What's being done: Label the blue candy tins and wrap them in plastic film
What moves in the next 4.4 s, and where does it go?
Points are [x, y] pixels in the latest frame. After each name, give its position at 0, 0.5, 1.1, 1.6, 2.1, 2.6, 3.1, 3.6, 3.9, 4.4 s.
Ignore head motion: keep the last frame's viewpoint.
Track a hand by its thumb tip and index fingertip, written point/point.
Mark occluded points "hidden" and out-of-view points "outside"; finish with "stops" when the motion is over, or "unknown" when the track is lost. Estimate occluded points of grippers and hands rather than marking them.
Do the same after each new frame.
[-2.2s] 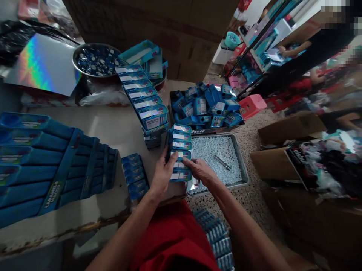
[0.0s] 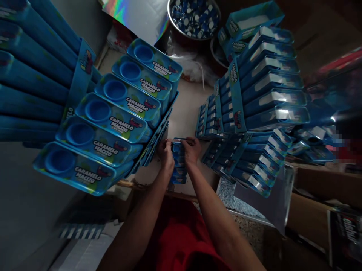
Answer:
holographic label sheet: [266, 199] [266, 199] [266, 199] [275, 234] [221, 219] [205, 215] [207, 207] [206, 204] [216, 197] [212, 193]
right hand: [183, 140]/[187, 138] [182, 141]/[188, 139] [247, 208]/[262, 204] [260, 263]/[262, 249] [252, 224]/[245, 224] [216, 199]/[211, 189] [207, 199]/[206, 184] [201, 201]/[198, 190] [214, 208]/[213, 209] [197, 184]/[198, 184]

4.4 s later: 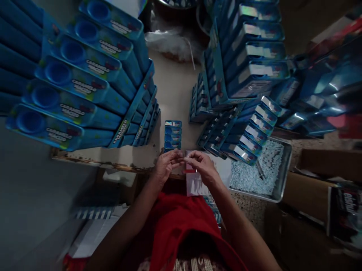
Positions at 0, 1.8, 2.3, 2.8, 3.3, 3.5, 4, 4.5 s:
silver label strip: [184, 158] [172, 131] stops
left hand: [177, 149]/[180, 153] [159, 138]/[162, 140] [163, 141]/[163, 146] [162, 137]/[163, 140] [161, 145]/[160, 145] [192, 165]/[196, 164] [197, 157]/[198, 160] [197, 160]/[196, 162]
right hand: [185, 158]/[188, 160] [178, 126]/[182, 133] [172, 139]/[180, 135] [174, 136]/[180, 133] [185, 147]/[187, 142] [198, 166]/[196, 167] [211, 171]/[206, 162] [205, 174]/[199, 162]

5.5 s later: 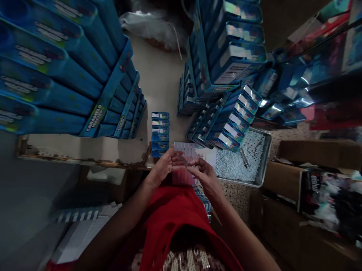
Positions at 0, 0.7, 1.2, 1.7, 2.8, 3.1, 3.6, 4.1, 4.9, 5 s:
silver label strip: [182, 166] [158, 139] stops
silver label strip: hidden hidden hidden hidden hidden [152, 155] [155, 147] [157, 146] stops
left hand: [172, 145]/[184, 155] [148, 137]/[150, 139] unknown
right hand: [187, 167]/[191, 166] [161, 136]/[162, 139] [159, 136]/[161, 139] [163, 134]/[172, 137] [158, 138]/[166, 144] [155, 151]/[163, 145] [161, 144]/[166, 138] [164, 143]/[171, 141] [204, 159]/[201, 152] [203, 159]/[201, 149]

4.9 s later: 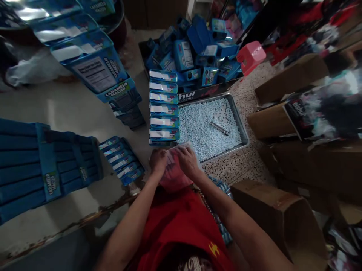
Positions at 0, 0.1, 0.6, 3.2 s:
left hand: [167, 152]/[168, 152] [168, 153]/[170, 154] [166, 156]/[169, 156] [125, 174]/[123, 168]
right hand: [180, 156]/[174, 151] [179, 156]/[172, 149] [179, 164]/[174, 160] [128, 181]/[134, 175]

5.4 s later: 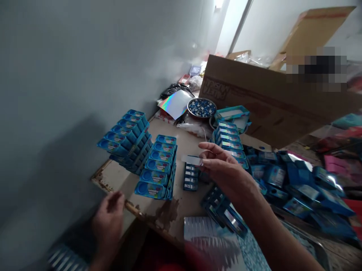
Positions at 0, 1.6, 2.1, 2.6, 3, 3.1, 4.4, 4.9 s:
holographic label sheet: [212, 242] [212, 242] [200, 238] [192, 248] [188, 248] [187, 240] [188, 236] [187, 234]
silver label strip: [191, 160] [165, 139] stops
right hand: [204, 161]/[200, 145] [171, 136]/[179, 135] [184, 236]/[183, 234] unknown

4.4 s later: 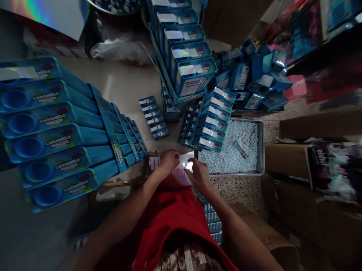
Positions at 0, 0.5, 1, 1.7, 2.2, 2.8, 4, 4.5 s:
holographic label sheet: [178, 169] [176, 169] [174, 169] [175, 164] [170, 170] stops
silver label strip: hidden hidden hidden hidden [185, 186] outside hidden hidden
left hand: [177, 157]/[180, 157] [176, 157]/[178, 158] [176, 157]/[177, 157] [175, 152]/[178, 153] [170, 167]/[183, 169] unknown
right hand: [185, 167]/[187, 161] [183, 169]/[183, 161] [180, 167]/[180, 157] [188, 167]/[188, 167] [188, 191]/[198, 188] outside/[11, 123] unknown

